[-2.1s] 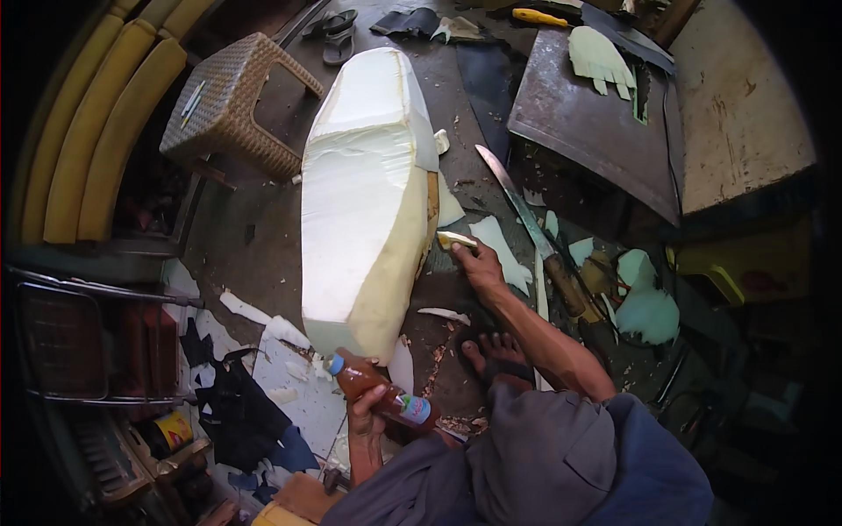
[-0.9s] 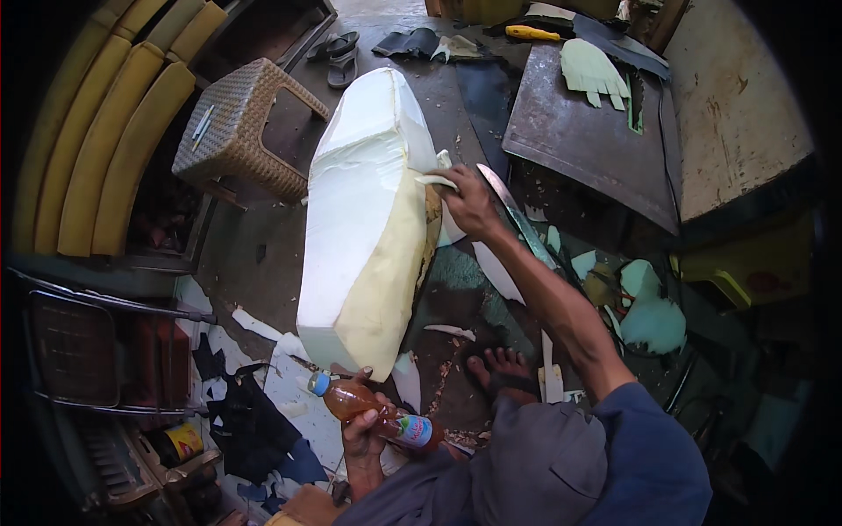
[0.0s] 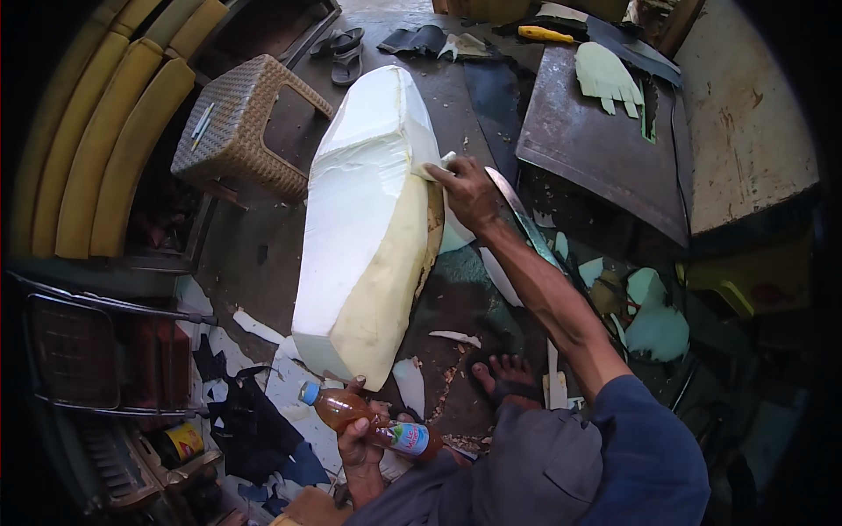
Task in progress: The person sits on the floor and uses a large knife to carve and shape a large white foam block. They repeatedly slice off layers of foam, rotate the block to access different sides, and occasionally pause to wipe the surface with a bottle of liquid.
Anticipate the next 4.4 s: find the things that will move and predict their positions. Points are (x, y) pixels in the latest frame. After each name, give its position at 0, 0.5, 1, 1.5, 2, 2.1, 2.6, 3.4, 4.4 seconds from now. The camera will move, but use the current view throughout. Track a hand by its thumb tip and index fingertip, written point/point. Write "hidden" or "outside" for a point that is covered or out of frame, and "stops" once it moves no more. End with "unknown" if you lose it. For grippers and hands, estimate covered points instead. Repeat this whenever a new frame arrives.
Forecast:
plastic bottle of amber glue with blue cap: (368, 421) (367, 413) (384, 406) (388, 394) (371, 394) (364, 396) (369, 398) (368, 399) (376, 390)
small foam strip glue spreader: (432, 168) (444, 205) (445, 272) (410, 340) (430, 356) (441, 262) (436, 215) (442, 249) (402, 338)
left hand: (362, 420)/(356, 379) (360, 410)/(355, 378) (393, 399)/(375, 384) (407, 394)/(377, 384) (391, 391)/(364, 388) (388, 390)/(361, 384) (384, 393)/(355, 379) (381, 392)/(358, 381) (395, 392)/(368, 383)
right hand: (449, 183)/(435, 170) (452, 209)/(444, 197) (447, 285)/(440, 276) (419, 350)/(401, 337) (435, 346)/(419, 340) (449, 274)/(440, 265) (443, 225)/(426, 212) (444, 267)/(434, 248) (411, 345)/(395, 333)

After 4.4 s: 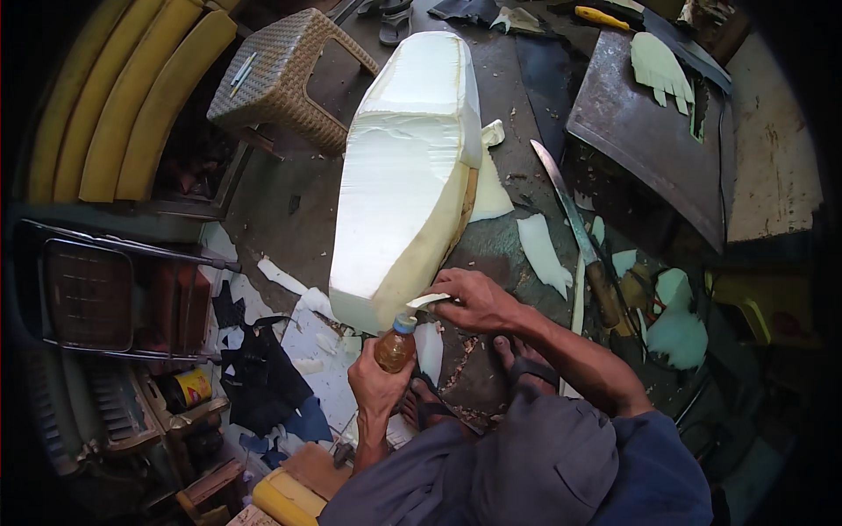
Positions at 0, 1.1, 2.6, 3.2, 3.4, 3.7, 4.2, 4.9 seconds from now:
plastic bottle of amber glue with blue cap: (395, 351) (389, 371) (379, 378) (406, 375) (408, 359) (409, 359) (403, 365) (401, 365)
small foam strip glue spreader: (429, 300) (458, 241) (472, 221) (475, 269) (453, 300) (436, 310) (486, 203) (461, 250)
left hand: (413, 355)/(388, 344) (377, 356)/(375, 334) (361, 368)/(365, 322) (419, 365)/(401, 346) (429, 363)/(404, 339) (430, 363)/(405, 340) (416, 357)/(399, 340) (414, 356)/(398, 340)
right hand: (437, 308)/(422, 294) (477, 233)/(464, 217) (482, 247)/(474, 220) (474, 283)/(465, 270) (461, 309)/(446, 295) (447, 320)/(430, 306) (481, 215)/(482, 208) (468, 258)/(463, 242)

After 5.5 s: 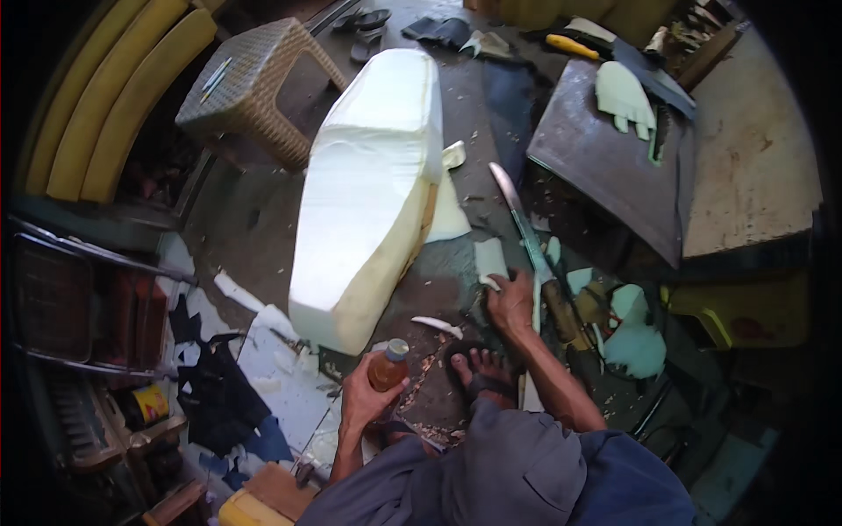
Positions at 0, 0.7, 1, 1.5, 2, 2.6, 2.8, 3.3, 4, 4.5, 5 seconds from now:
plastic bottle of amber glue with blue cap: (387, 372) (380, 375) (385, 375) (365, 372) (366, 367) (363, 348) (365, 353) stops
small foam strip glue spreader: (489, 281) (363, 198) (369, 190) (386, 304) (389, 324) (368, 160) (371, 171) (381, 219) (417, 223) (377, 300) (379, 154)
flat white foam patch: (491, 259) (365, 179) (362, 207) (348, 211) stops
left hand: (405, 383)/(382, 355) (402, 385)/(377, 357) (405, 385)/(380, 359) (385, 377)/(360, 357) (380, 372)/(353, 359) (383, 346)/(369, 328) (384, 353)/(369, 334) (387, 356)/(369, 333) (388, 362)/(367, 338) (384, 362)/(362, 340) (386, 365)/(362, 345)
right hand: (490, 289)/(490, 276) (365, 206)/(358, 193) (371, 200)/(370, 190) (390, 310)/(379, 297) (394, 342)/(384, 333) (373, 161)/(366, 160) (378, 170)/(372, 169) (391, 225)/(383, 217) (415, 233)/(412, 223) (388, 314)/(370, 300) (387, 159)/(379, 153)

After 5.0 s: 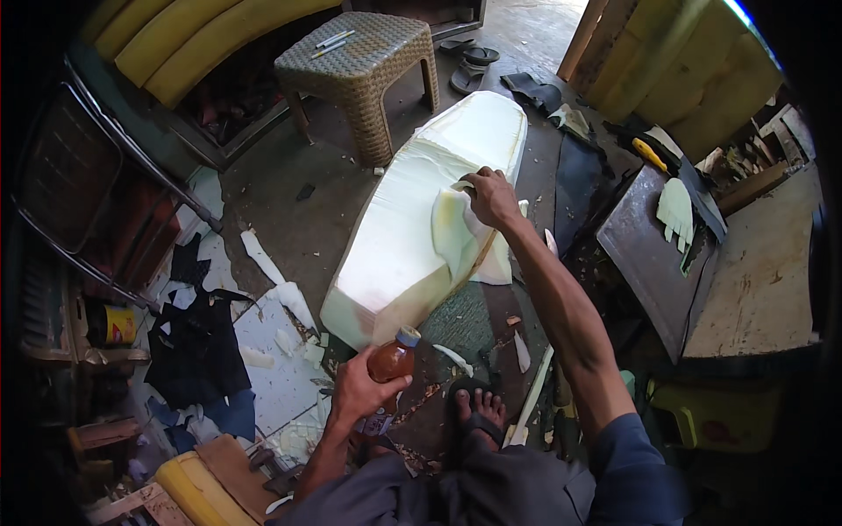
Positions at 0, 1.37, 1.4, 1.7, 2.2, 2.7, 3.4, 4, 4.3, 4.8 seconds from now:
small foam strip glue spreader: (463, 185) (466, 273) (471, 268) (455, 227) (483, 244) (428, 320) (468, 208) (453, 249) (477, 202) (467, 190)
right hand: (469, 194)/(463, 185) (459, 280)/(457, 261) (463, 275)/(463, 257) (454, 234)/(454, 225) (479, 251)/(471, 241) (434, 333)/(422, 314) (465, 222)/(464, 215) (454, 253)/(450, 241) (485, 206)/(482, 195) (470, 198)/(469, 190)

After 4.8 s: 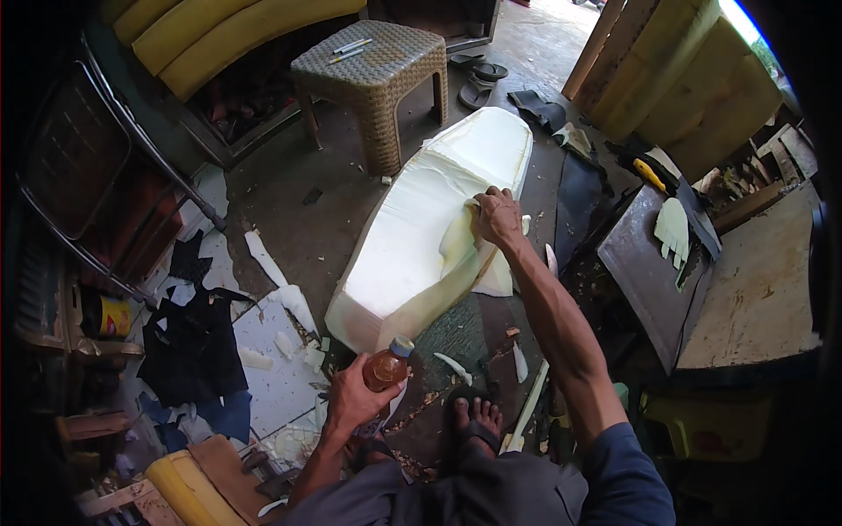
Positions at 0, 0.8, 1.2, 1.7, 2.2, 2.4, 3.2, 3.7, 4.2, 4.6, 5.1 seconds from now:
plastic bottle of amber glue with blue cap: (384, 375) (383, 377) (386, 376) (383, 380) (384, 382) (379, 385) (391, 389) (290, 366) (243, 354) (249, 359) (240, 361)
small foam strip glue spreader: (474, 203) (477, 208) (477, 244) (497, 225) (485, 248) (494, 238) (529, 210) (451, 381) (454, 383) (465, 380) (463, 380)
left hand: (404, 385)/(382, 361) (403, 385)/(381, 361) (406, 385)/(383, 360) (401, 387)/(380, 360) (398, 390)/(378, 363) (392, 390)/(372, 365) (393, 384)/(376, 360) (269, 345)/(253, 333) (240, 347)/(229, 344) (264, 354)/(237, 353) (329, 352)/(341, 346)
right hand: (477, 210)/(475, 202) (490, 213)/(480, 204) (481, 253)/(475, 241) (495, 241)/(493, 223) (477, 257)/(478, 238) (494, 248)/(499, 231) (514, 211)/(508, 205) (453, 388)/(450, 375) (449, 388)/(449, 375) (462, 387)/(461, 376) (465, 387)/(462, 381)

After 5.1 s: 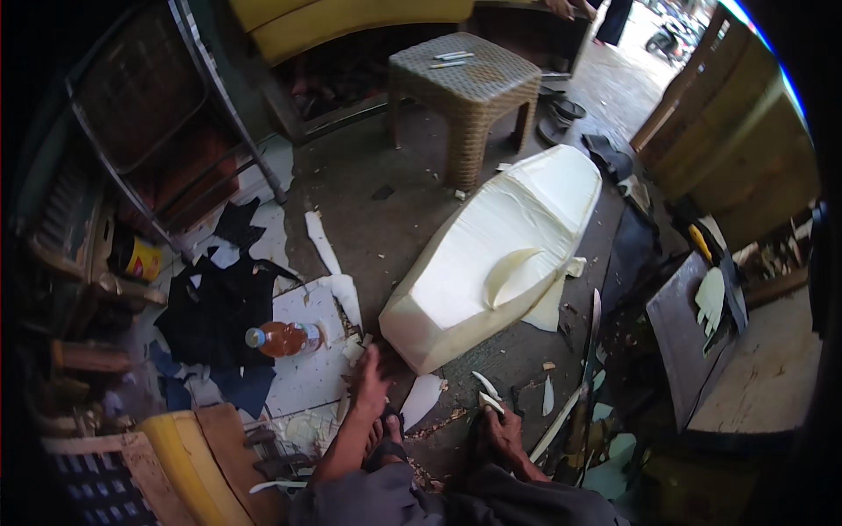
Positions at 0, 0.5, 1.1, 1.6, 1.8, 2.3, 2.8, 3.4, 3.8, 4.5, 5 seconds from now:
plastic bottle of amber glue with blue cap: (284, 339) (284, 339) (283, 332) (343, 365) (371, 379) (376, 379) (394, 386) (418, 388) (412, 386) stops
small foam strip glue spreader: (492, 404) (577, 422) (590, 384) (475, 349) (435, 332) (417, 345) (439, 279) (487, 243) (492, 254) (478, 285) hidden
left hand: (374, 350)/(385, 346) (461, 405)/(461, 393) (320, 330)/(301, 326) (380, 376)/(357, 363) (409, 392)/(382, 378) (409, 394)/(383, 379) (418, 385)/(429, 374) (442, 399)/(456, 372) stops
right hand: (493, 410)/(491, 404) (574, 429)/(570, 429) (586, 401)/(580, 384) (475, 360)/(464, 339) (435, 344)/(430, 328) (420, 356)/(415, 339) (440, 299)/(439, 294) (489, 242)/(490, 238) (501, 253)/(492, 258) (491, 281)/(479, 283) (491, 306)/(480, 304)

